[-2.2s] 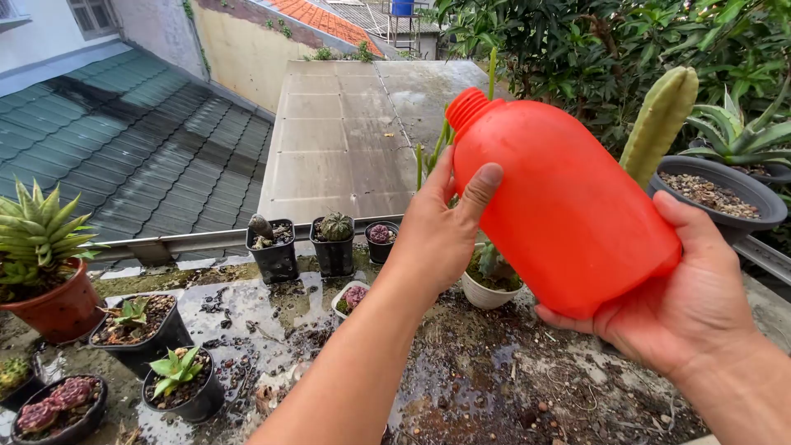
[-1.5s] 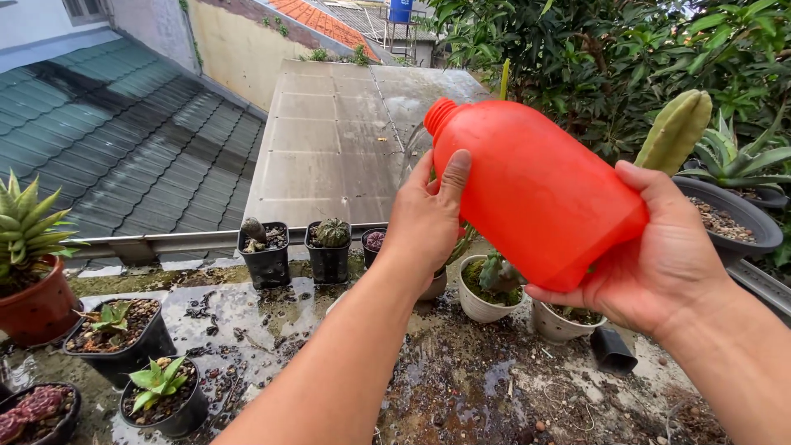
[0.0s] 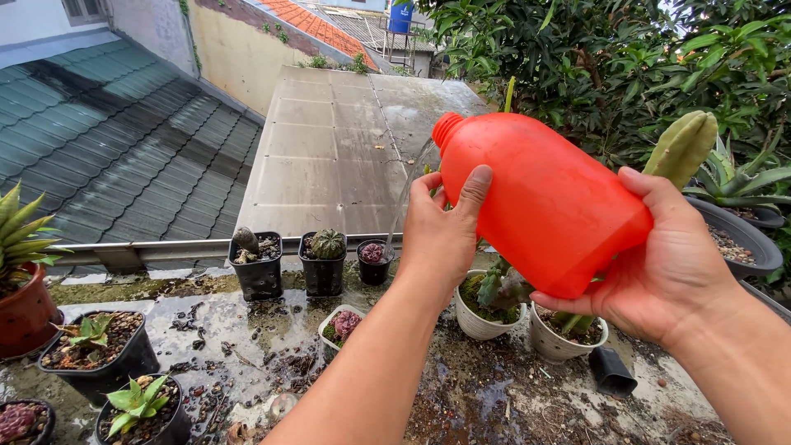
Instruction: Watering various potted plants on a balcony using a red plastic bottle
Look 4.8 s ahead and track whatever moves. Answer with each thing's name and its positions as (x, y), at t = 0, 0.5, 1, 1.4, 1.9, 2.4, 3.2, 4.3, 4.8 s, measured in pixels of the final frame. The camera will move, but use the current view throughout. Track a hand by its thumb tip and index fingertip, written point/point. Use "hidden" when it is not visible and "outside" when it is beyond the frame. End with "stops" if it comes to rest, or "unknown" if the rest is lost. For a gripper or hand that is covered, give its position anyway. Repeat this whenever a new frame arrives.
red plastic bottle: (541, 200) (542, 199) (543, 200) (542, 199) (549, 204) (636, 253) outside (614, 387) (614, 381)
left hand: (484, 167)/(452, 175) (484, 165)/(453, 173) (482, 165)/(453, 174) (482, 164)/(452, 174) (489, 169)/(455, 176) (628, 277)/(504, 196) outside/(549, 359) (537, 358)/(494, 316) (525, 339)/(491, 303)
right hand: (620, 173)/(584, 184) (622, 171)/(583, 185) (619, 169)/(584, 180) (621, 167)/(586, 179) (632, 175)/(592, 187) (758, 247)/(677, 235) outside/(713, 419) (709, 377)/(631, 361) (722, 375)/(638, 359)

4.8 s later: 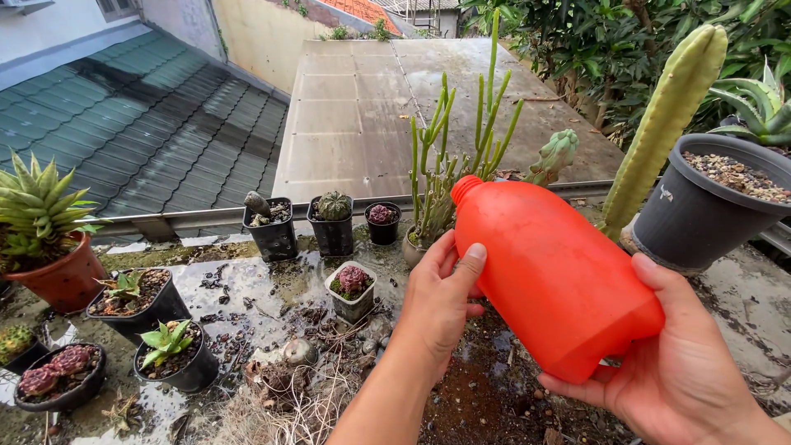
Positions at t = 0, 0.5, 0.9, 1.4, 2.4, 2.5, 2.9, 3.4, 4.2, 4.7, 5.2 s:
red plastic bottle: (555, 278) (551, 273) (552, 265) (550, 265) (743, 282) (755, 283) (737, 278) (736, 246) (714, 248) (717, 246) (785, 260)
left hand: (474, 247)/(460, 228) (472, 241)/(453, 225) (469, 235)/(452, 218) (469, 237)/(455, 219) (659, 279)/(613, 203) (664, 277)/(625, 210) (649, 268)/(619, 206) (644, 233)/(602, 187) (624, 238)/(577, 197) (626, 238)/(578, 192) (691, 250)/(620, 185)
right hand: (637, 258)/(578, 259) (640, 249)/(581, 252) (644, 234)/(581, 239) (646, 231)/(582, 237) outside outside outside outside outside/(774, 224) outside/(775, 226) outside

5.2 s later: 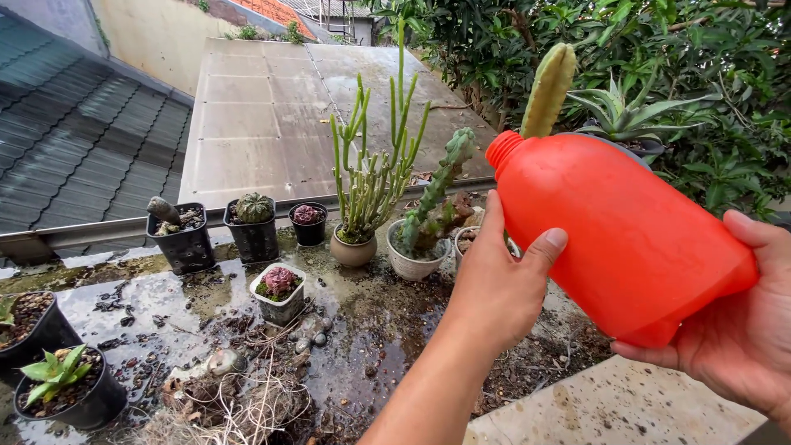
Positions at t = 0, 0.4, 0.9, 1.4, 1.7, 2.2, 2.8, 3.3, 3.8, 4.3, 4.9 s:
red plastic bottle: (622, 235) (673, 262) (684, 261) (664, 256) (664, 256) (662, 254) (674, 261) (670, 264) (688, 264) (790, 243) outside
left hand: (558, 230)/(511, 182) (609, 254)/(531, 209) (624, 252)/(556, 215) (603, 243)/(546, 210) (603, 244)/(541, 211) (601, 242)/(541, 211) (609, 246)/(550, 213) (607, 249)/(575, 204) (626, 247)/(585, 208) (734, 228)/(649, 223) (502, 186)/(506, 190)
right hand: (725, 215)/(650, 224) (784, 237)/(707, 250) outside/(721, 245) (762, 224)/(703, 241) (763, 228)/(698, 245) (765, 229)/(701, 244) (774, 235)/(719, 248) (765, 239)/(707, 259) (790, 242)/(731, 258) outside outside

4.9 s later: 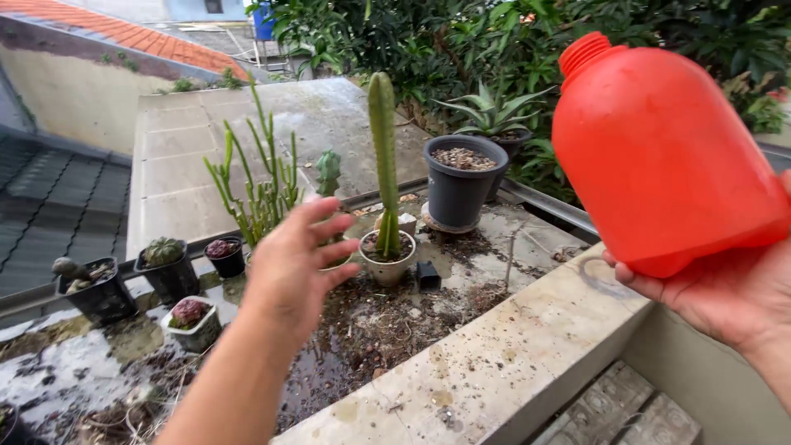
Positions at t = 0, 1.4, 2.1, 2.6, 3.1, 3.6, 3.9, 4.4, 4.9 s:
red plastic bottle: (667, 158) outside outside outside outside outside outside outside outside
left hand: (317, 201)/(342, 201) outside/(763, 191) (790, 168)/(777, 194) outside outside (763, 174)/(767, 192) (760, 172)/(766, 191) (754, 173)/(762, 193) (752, 174)/(758, 195)
right hand: (777, 167)/(667, 171) outside outside outside outside outside outside outside outside

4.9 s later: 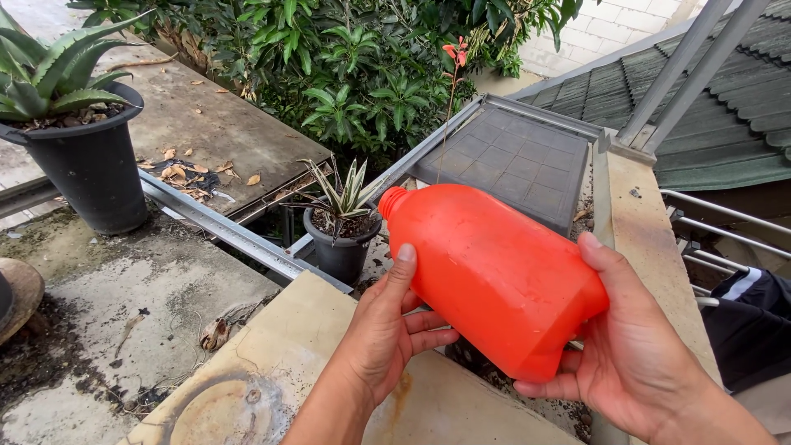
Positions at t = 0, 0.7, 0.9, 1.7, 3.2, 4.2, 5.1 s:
red plastic bottle: (494, 277) (495, 274) (493, 273) (489, 273) (494, 269) (506, 278) (582, 300)
left hand: (406, 249)/(437, 262) (408, 247)/(439, 261) (407, 245)/(438, 259) (403, 246)/(436, 257) (401, 243)/(440, 257) (411, 247)/(445, 262) (473, 259)/(486, 276)
right hand: (582, 236)/(529, 253) (587, 229)/(535, 252) (582, 229)/(531, 252) (579, 233)/(530, 260) (590, 226)/(540, 250) (609, 250)/(551, 256) (694, 315)/(627, 284)

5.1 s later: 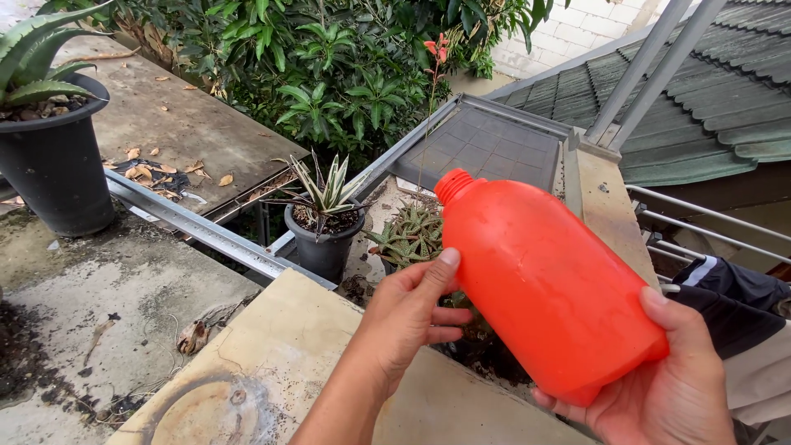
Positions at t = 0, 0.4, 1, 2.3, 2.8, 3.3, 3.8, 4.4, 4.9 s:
red plastic bottle: (551, 287) (582, 284) (583, 287) (670, 348) (653, 311) (651, 295) (632, 295) (631, 284) (629, 281)
left hand: (450, 252)/(463, 269) (402, 255)/(414, 264) (425, 251)/(429, 256) (413, 314)/(410, 304) (428, 288)/(425, 287) (425, 272)/(422, 275) (415, 263)/(413, 266) (407, 259)/(407, 261) (402, 263)/(400, 267)
right hand: (647, 296)/(591, 271) (679, 286)/(630, 256) (688, 289)/(645, 266) outside/(720, 320) (780, 331)/(703, 290) (730, 289)/(706, 279) (689, 278)/(688, 265) (678, 266)/(682, 254) (669, 259)/(679, 246)

